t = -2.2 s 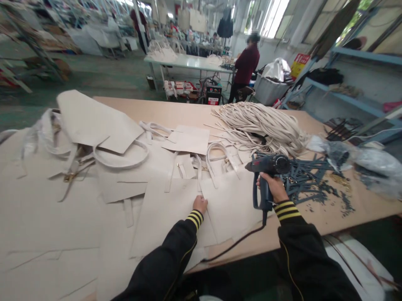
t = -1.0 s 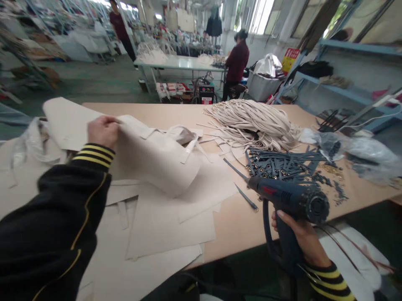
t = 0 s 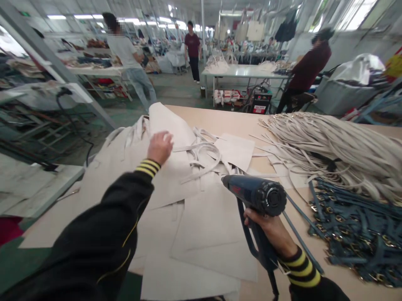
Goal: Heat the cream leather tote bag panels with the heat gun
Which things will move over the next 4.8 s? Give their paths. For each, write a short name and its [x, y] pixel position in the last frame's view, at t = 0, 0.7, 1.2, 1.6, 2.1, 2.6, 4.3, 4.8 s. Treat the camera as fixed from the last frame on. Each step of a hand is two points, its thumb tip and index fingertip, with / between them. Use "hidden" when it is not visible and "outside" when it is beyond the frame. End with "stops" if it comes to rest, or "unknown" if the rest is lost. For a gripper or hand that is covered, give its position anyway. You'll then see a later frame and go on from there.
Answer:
dark blue heat gun: [256, 203] [231, 215] [232, 209] [277, 218] [232, 299] [326, 268] hidden outside
large cream tote panel with handle: [170, 177] [158, 171] [163, 169] [167, 173] [167, 175] [164, 182] stops
cream tote panel with handle: [210, 216] [210, 216] [210, 216] [210, 216] [210, 216] [227, 223] [361, 154] [279, 233]
left hand: [176, 150]/[176, 143] [144, 181]/[146, 170] [161, 180]/[147, 171] [165, 191]/[161, 179] [169, 207]/[168, 198] [194, 201]/[190, 199] [335, 183]/[333, 188] [283, 270]/[279, 268]
right hand: [249, 212]/[248, 218] [222, 227]/[222, 234] [224, 217]/[224, 224] [263, 227]/[266, 232] outside [323, 284]/[316, 291] unknown

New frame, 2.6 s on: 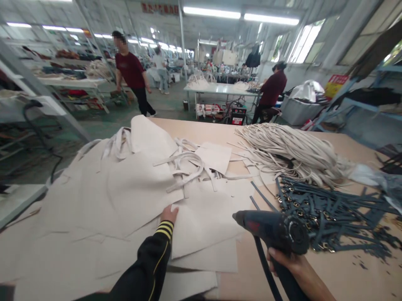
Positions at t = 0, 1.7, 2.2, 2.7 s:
dark blue heat gun: [274, 236] hidden [329, 241] [255, 202]
cream tote panel with handle: [204, 219] [283, 149] [249, 223] hidden
left hand: [175, 207]/[171, 206] [273, 171]/[274, 175] [256, 258]/[254, 258] unknown

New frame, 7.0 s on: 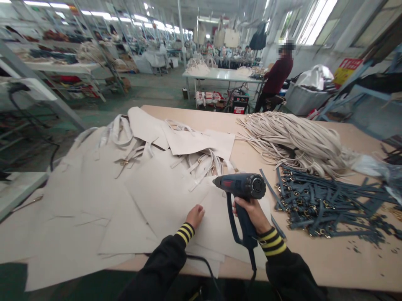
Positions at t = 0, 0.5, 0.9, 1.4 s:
dark blue heat gun: [241, 194] [275, 217] [302, 230] [247, 300]
left hand: [203, 211]/[203, 212] [192, 238]/[193, 240] [184, 265]/[186, 266] [170, 294]/[171, 296]
right hand: [235, 197]/[234, 201] [264, 220]/[264, 224] [289, 233]/[292, 238] outside

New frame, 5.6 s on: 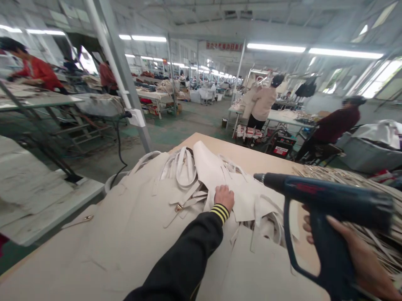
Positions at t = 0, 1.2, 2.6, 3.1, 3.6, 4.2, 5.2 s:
dark blue heat gun: [327, 211] [253, 165] hidden hidden hidden outside outside
cream tote panel with handle: [244, 199] [235, 198] [233, 189] stops
small cream tote panel with handle: hidden hidden [286, 201] [290, 203] outside outside outside
left hand: [232, 199]/[230, 193] [224, 201]/[223, 196] [294, 237]/[294, 236] [301, 225]/[299, 226] outside outside outside
right hand: [307, 208]/[298, 204] [251, 167]/[250, 172] unknown

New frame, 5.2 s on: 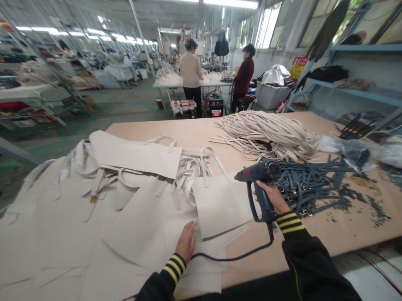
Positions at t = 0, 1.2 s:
dark blue heat gun: [259, 180] [263, 258]
left hand: [193, 234]/[197, 223] [192, 223]/[194, 222]
right hand: [255, 181]/[255, 186] [271, 279]/[268, 287]

